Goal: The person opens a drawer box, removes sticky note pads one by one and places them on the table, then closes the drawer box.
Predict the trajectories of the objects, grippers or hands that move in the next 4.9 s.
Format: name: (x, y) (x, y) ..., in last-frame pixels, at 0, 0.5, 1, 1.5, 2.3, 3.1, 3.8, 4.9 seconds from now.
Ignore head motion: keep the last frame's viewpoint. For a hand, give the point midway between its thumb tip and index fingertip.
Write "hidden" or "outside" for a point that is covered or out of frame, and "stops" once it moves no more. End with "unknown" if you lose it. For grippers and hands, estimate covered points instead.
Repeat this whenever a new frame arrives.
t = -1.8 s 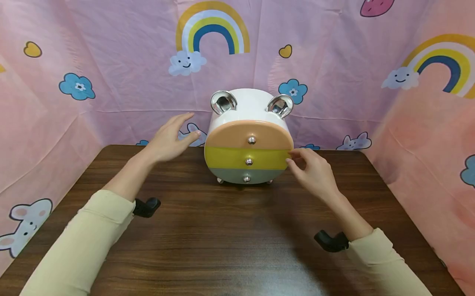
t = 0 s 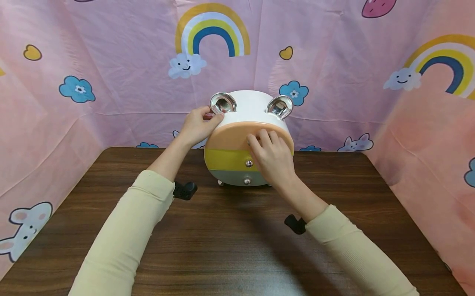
orange drawer with silver knob: (247, 137) (246, 137) (246, 140) (248, 144) (249, 151) (250, 159) (250, 164) (250, 166)
right hand: (242, 141) (244, 136) (244, 140) (244, 147) (246, 159) (247, 174) (247, 182) (246, 192)

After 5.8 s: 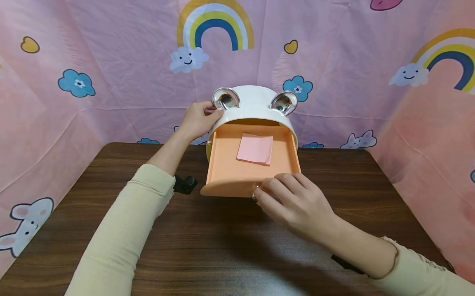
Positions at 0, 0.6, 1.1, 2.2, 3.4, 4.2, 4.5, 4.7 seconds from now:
right hand: (251, 191) (255, 180) (258, 161) (244, 150) (238, 151) (239, 155) stops

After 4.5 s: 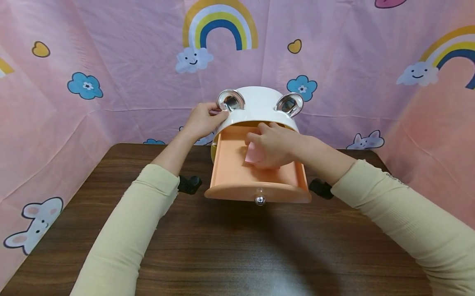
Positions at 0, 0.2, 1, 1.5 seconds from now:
pink sticky note pad: (255, 153) (257, 153) (272, 151) (288, 152)
right hand: (242, 156) (244, 157) (259, 156) (274, 155)

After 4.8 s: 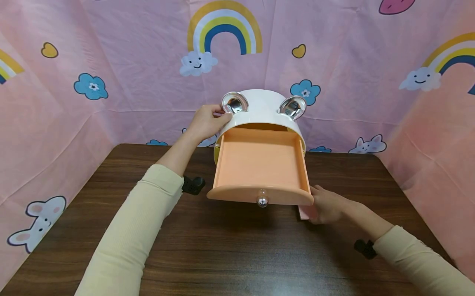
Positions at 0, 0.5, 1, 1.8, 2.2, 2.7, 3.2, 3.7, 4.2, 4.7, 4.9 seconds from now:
right hand: (295, 209) (293, 210) (294, 210) (298, 198) (305, 185) (308, 173) (304, 167) (288, 174) (259, 202) (253, 206) (251, 205)

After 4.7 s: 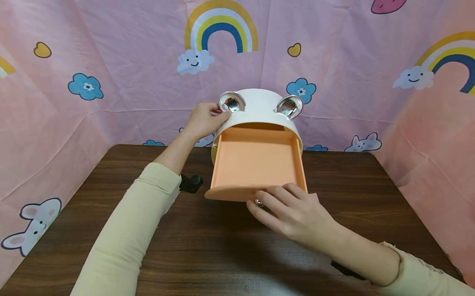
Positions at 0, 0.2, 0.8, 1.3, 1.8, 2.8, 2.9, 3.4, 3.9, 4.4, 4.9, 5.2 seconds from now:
orange drawer with silver knob: (258, 168) (258, 167) (258, 167) (258, 165) (260, 160) (259, 148) (258, 146) (258, 140) stops
right hand: (251, 202) (249, 201) (248, 201) (251, 196) (256, 178) (256, 152) (256, 151) (255, 142) (254, 137) stops

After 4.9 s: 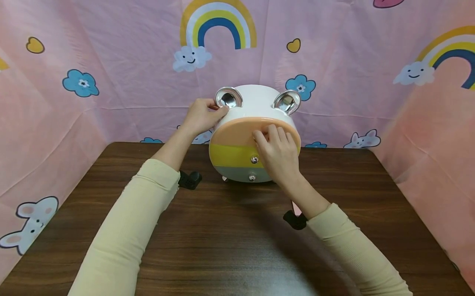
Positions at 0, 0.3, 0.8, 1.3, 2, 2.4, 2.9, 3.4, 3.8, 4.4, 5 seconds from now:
yellow drawer with silver knob: (252, 157) (252, 157) (252, 157) (252, 157) (253, 157) (253, 157) (254, 158) (254, 158) (255, 161) (255, 164) (255, 169)
right hand: (249, 135) (249, 137) (247, 153) (245, 158) (246, 156) (246, 155) (247, 156) (247, 157) (246, 163) (245, 171) (246, 178)

